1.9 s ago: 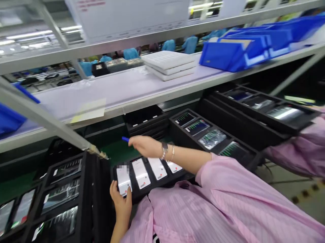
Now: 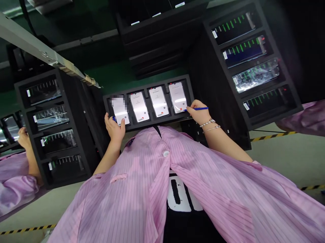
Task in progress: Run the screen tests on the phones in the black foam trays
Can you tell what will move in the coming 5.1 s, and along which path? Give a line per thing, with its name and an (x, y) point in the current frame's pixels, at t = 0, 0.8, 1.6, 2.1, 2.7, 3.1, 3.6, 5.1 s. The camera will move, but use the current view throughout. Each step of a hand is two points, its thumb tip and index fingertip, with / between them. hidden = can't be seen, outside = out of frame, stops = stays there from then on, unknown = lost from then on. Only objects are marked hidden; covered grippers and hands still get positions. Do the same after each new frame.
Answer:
blue ballpoint pen: (198, 109) (179, 114) (168, 117) (158, 121) (135, 125) (135, 127) (142, 120) (164, 14)
blue pen cap: (114, 119) (116, 119) (120, 120) (121, 122) (117, 123) (119, 123) (120, 122) outside
left hand: (123, 120)/(114, 116) (125, 120)/(116, 116) (127, 121)/(120, 118) (128, 122)/(121, 119) (121, 123)/(115, 118) (122, 124)/(119, 120) (121, 125)/(123, 120) (139, 40)/(139, 43)
right hand: (187, 108)/(192, 109) (169, 113)/(174, 114) (157, 118)/(162, 116) (152, 123)/(155, 121) (130, 128)/(132, 126) (131, 129)/(133, 127) (133, 123)/(137, 121) (163, 88)/(150, 89)

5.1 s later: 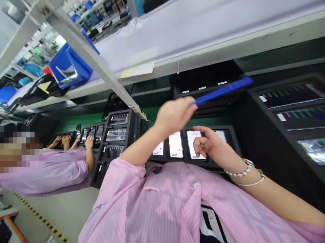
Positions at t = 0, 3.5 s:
smartphone: (158, 148) (116, 134)
left hand: (194, 106)/(192, 104) (119, 139)/(121, 128)
right hand: (206, 134)/(193, 130) (211, 141)/(212, 132)

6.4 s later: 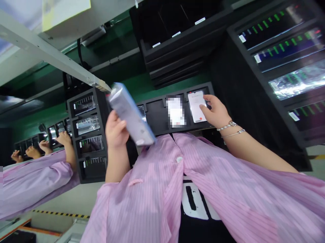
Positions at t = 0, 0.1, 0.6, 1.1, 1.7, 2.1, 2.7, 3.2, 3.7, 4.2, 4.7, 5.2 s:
smartphone: (132, 115) (146, 114) (153, 120) stops
left hand: (125, 120)/(121, 107) (145, 114)/(141, 107) (151, 118)/(149, 113) (137, 116)/(134, 112) (156, 125)/(152, 117) (164, 128)/(162, 121) (148, 132)/(145, 126) (150, 130)/(145, 123) (160, 132)/(159, 126) (157, 132)/(154, 126) (147, 135)/(141, 129) (153, 135)/(149, 128)
right hand: (199, 107)/(201, 97) (203, 106)/(206, 97) (203, 111)/(205, 102) (204, 115)/(212, 102) (193, 124)/(195, 113) (182, 128)/(182, 117) (200, 126)/(211, 111) (198, 125)/(209, 109) (182, 131)/(179, 121) (186, 131)/(184, 119) (201, 130)/(204, 116) (186, 131)/(183, 120)

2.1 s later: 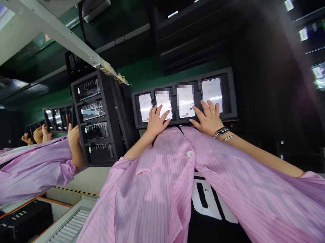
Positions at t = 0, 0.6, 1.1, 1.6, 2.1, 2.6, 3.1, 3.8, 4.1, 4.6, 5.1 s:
left hand: (170, 118)/(168, 111) (152, 122)/(150, 115) (154, 120)/(150, 113) (165, 123)/(164, 117) (162, 122)/(159, 116) (151, 125)/(145, 118) (158, 126)/(154, 118) (151, 127)/(142, 119) (151, 127)/(145, 120) (165, 105)/(160, 95) (165, 126)/(161, 117)
right hand: (189, 119)/(191, 107) (209, 118)/(224, 102) (207, 117)/(222, 100) (189, 123)/(186, 112) (193, 123)/(193, 110) (210, 123)/(215, 108) (193, 123)/(191, 111) (208, 122)/(211, 111) (206, 121)/(212, 105) (185, 103)/(189, 89) (196, 119)/(195, 110)

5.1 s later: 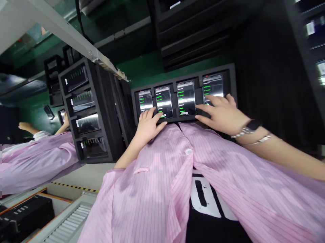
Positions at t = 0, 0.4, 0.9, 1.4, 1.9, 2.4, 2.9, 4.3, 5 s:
left hand: (165, 123)/(161, 114) (165, 108)/(161, 99) (165, 116)/(158, 106) (164, 116)/(159, 106) (163, 124)/(162, 115) (161, 122)/(160, 114) (156, 114)/(158, 107) (165, 113)/(160, 104) (150, 116)/(141, 110)
right hand: (197, 116)/(196, 108) (186, 101)/(191, 93) (183, 117)/(183, 104) (181, 117)/(182, 105) (176, 118)/(175, 112) (173, 118)/(173, 110) (173, 115)/(173, 104) (181, 118)/(185, 103) (203, 115)/(214, 101)

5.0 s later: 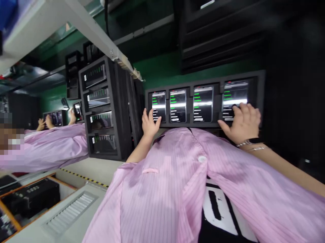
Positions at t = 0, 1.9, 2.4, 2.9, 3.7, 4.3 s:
left hand: (160, 117)/(151, 110) (170, 130)/(164, 120) (171, 130)/(165, 120) (168, 129)/(163, 120) (160, 115)/(153, 107) (158, 115)/(152, 108)

